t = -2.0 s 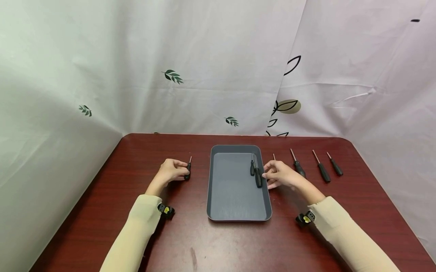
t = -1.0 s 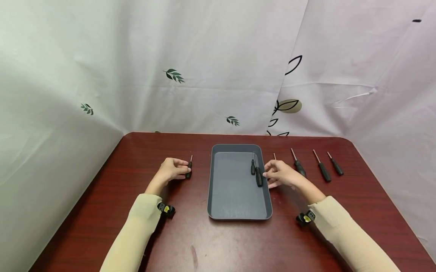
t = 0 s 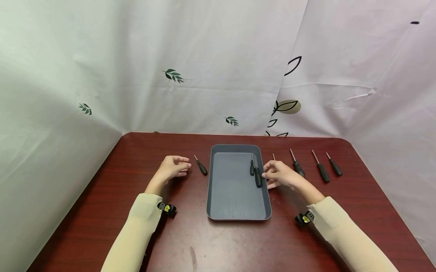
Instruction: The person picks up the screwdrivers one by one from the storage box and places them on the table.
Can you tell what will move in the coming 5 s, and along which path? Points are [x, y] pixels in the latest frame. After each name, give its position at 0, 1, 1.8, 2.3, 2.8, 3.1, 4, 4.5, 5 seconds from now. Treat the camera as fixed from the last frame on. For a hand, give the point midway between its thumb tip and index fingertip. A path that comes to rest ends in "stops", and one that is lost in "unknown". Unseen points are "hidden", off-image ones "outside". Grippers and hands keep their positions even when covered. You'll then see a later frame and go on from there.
left hand: [185, 164] [185, 163] [199, 161] [210, 161] [220, 159] [225, 158] [237, 157] [242, 161] [247, 163]

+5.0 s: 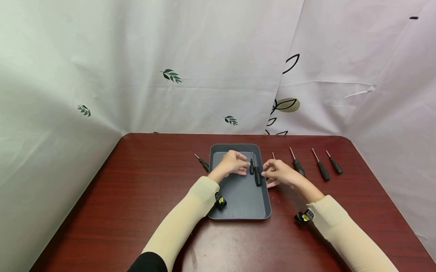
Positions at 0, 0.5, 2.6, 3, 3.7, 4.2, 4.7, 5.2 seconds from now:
left hand: [246, 163] [251, 165] [253, 168] [253, 169] [250, 169] [250, 166] [250, 165] [245, 161]

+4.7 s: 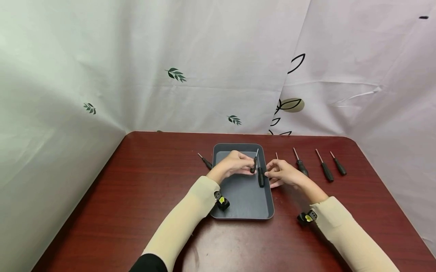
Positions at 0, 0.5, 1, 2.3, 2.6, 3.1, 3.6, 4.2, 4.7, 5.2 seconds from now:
small black screwdriver: [254, 162] [249, 159] [244, 157] [204, 152] [195, 154] [185, 158] [180, 159] [179, 161] stops
left hand: [253, 165] [248, 161] [241, 158] [200, 154] [191, 155] [179, 159] [174, 160] [173, 161] stops

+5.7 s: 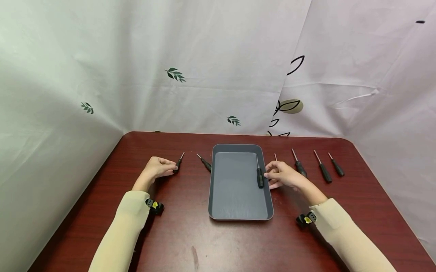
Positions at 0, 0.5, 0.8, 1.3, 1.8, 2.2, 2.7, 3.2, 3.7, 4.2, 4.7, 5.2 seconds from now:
left hand: [172, 167] [172, 168] [172, 167] [170, 163] [170, 160] [179, 158] [191, 156] [202, 156] [217, 158] [227, 157] [233, 156] [241, 161]

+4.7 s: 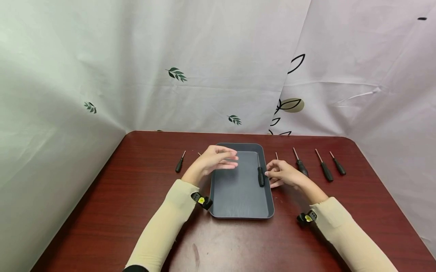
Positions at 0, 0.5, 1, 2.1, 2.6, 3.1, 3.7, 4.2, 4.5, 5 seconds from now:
left hand: [234, 154] [242, 159] [249, 165] [256, 169] [257, 171] [258, 170] stops

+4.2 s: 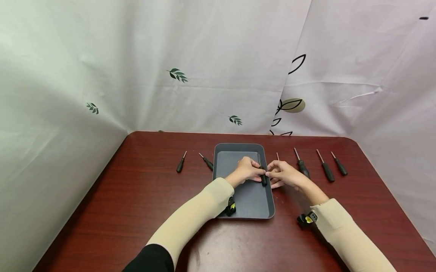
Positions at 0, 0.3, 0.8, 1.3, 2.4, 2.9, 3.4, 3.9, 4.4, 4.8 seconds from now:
large black screwdriver: [263, 172] [262, 173] [262, 172] [259, 168] [247, 165] [234, 160] [214, 159] [190, 157] [175, 157] [166, 158]
left hand: [262, 172] [262, 171] [262, 170] [258, 168] [244, 162] [230, 158] [210, 158] [184, 156] [167, 156] [158, 157]

